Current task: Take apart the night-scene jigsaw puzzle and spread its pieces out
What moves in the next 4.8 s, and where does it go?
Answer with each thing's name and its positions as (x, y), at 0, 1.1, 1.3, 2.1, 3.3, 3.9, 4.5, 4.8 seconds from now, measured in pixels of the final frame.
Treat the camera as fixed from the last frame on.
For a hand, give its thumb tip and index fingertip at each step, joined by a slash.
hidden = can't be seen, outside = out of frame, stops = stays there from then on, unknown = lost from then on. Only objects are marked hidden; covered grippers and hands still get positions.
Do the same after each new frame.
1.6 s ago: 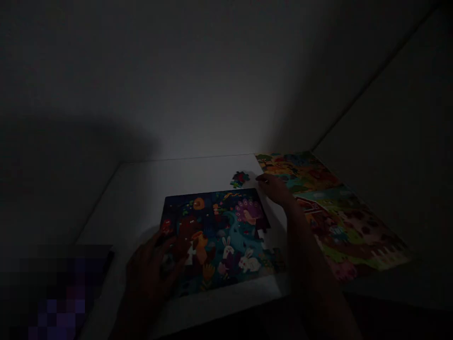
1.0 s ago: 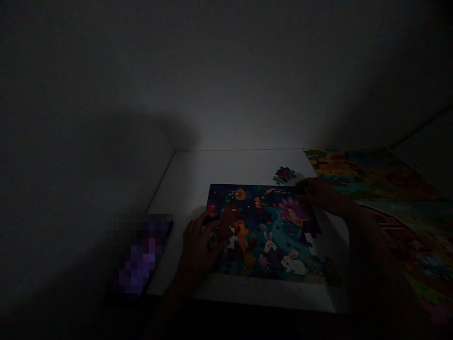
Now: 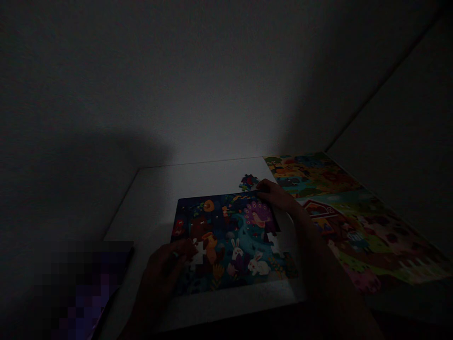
brown and teal puzzle section: (181, 251) (236, 208) (246, 196) (255, 176) (245, 179) stops
left hand: (185, 253)/(185, 244) (226, 209)/(229, 202) (237, 199)/(238, 192) (249, 177)/(250, 171) (196, 198)/(197, 197) (195, 197)/(197, 198) (191, 197)/(197, 195) (193, 198)/(199, 195)
right hand: (258, 194)/(259, 190) (260, 180)/(257, 188) (257, 181)/(257, 187) (257, 181)/(256, 188) (260, 188)/(258, 190) (257, 195)/(255, 188) (262, 192)/(257, 185) (260, 193)/(256, 186)

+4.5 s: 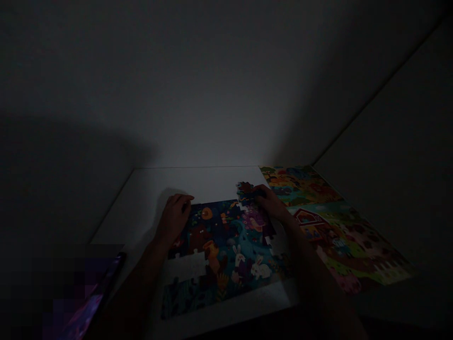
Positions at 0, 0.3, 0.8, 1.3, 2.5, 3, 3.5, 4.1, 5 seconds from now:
dark blue corner puzzle piece: (256, 194) (256, 194) (257, 196) (257, 195) (258, 193) (260, 190) (254, 181) (249, 182) (250, 181)
left hand: (189, 201)/(194, 200) (190, 203)/(196, 200) (190, 207)/(196, 202) (194, 213)/(203, 205) (190, 207)/(193, 202) (190, 205)/(196, 202) (183, 202)/(186, 198) (180, 211)/(189, 197) (184, 206)/(188, 197)
right hand: (257, 200)/(252, 193) (256, 200)/(251, 194) (254, 199)/(254, 195) (256, 198)/(254, 192) (255, 198)/(253, 192) (257, 191)/(258, 187) (258, 175)/(263, 176) (246, 184)/(247, 185) (246, 196)/(249, 191)

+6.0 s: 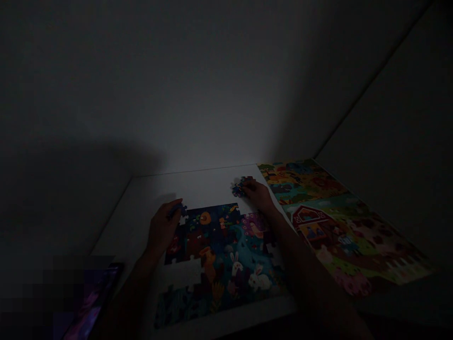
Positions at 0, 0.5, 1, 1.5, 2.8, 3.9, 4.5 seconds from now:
blue puzzle piece with yellow streaks: (240, 188) (241, 189) (247, 181) stops
dark blue corner puzzle piece: (177, 210) (226, 193) (239, 188) (237, 192) stops
left hand: (180, 210)/(182, 201) (226, 193)/(233, 188) (236, 189)/(242, 185) (199, 298)/(210, 277) (165, 328)/(175, 299) (168, 322)/(172, 292) (167, 328)/(172, 295)
right hand: (242, 188)/(242, 186) (248, 187)/(244, 186) (249, 187)/(245, 185) (250, 188)/(245, 186) (278, 269)/(278, 246) (290, 285)/(283, 263) (292, 287)/(283, 261)

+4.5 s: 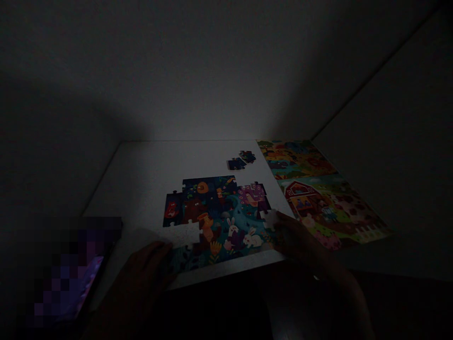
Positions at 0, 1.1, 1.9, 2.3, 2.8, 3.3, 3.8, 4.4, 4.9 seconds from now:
teal and orange corner puzzle piece: hidden (277, 239) (278, 238) (272, 218) (250, 161) (239, 161) stops
left hand: (168, 272)/(171, 249) (180, 269)/(194, 254) (259, 270)/(260, 248) (255, 267)/(260, 247) (255, 265)/(258, 248) (253, 268)/(258, 250) (197, 269)/(210, 245) (166, 270)/(174, 249) (165, 268)/(172, 250)
right hand: (278, 244)/(273, 224) (278, 243)/(276, 235) (276, 234)/(275, 230) (275, 217)/(274, 214) (247, 157)/(250, 157) (243, 158)/(244, 157) (241, 162)/(241, 159) stops

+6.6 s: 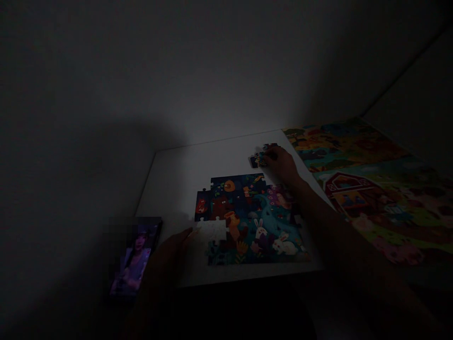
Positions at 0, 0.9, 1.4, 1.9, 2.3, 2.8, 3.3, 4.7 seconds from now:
teal leaf-patterned corner puzzle piece: (185, 240) (231, 181) (261, 157) stops
teal leaf-patterned edge puzzle piece: (217, 252) (217, 252) (217, 252) (217, 252) (217, 252) (217, 252) (217, 252) (199, 244)
left hand: (182, 244)/(191, 232) (237, 177)/(240, 174) (255, 158)/(260, 152) (258, 167)/(262, 160) (257, 167)/(261, 159) (221, 168)/(226, 162) (196, 135)/(206, 128) (195, 249)/(199, 241)
right hand: (264, 157)/(263, 155) (263, 158)/(262, 156) (269, 156)/(262, 152) (271, 154)/(263, 151) (271, 155)/(263, 152) (270, 155)/(265, 153) (269, 156)/(267, 154) (293, 193)/(284, 180)

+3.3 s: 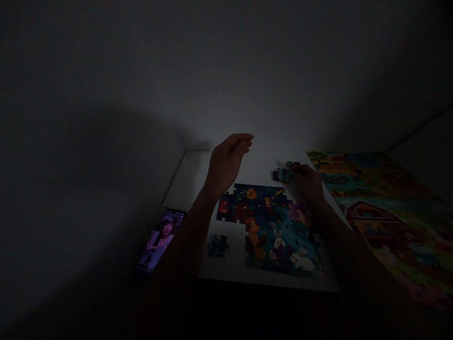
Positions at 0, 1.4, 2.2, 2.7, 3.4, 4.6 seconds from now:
teal leaf-patterned edge puzzle piece: (219, 246) (214, 242) (242, 216) (282, 169) (283, 173) hidden
pink and purple puzzle piece: hidden (314, 203) (315, 199) (315, 195) (309, 195) (285, 169)
left hand: (244, 143)/(253, 138) (213, 245)/(216, 239) (243, 221)/(245, 210) (284, 174)/(285, 164) (285, 177)/(283, 168) (282, 179)/(281, 159)
right hand: (294, 172)/(291, 170) (314, 212)/(305, 197) (309, 203)/(307, 197) (309, 193)/(310, 195) (308, 190)/(311, 194) (290, 163)/(291, 166)

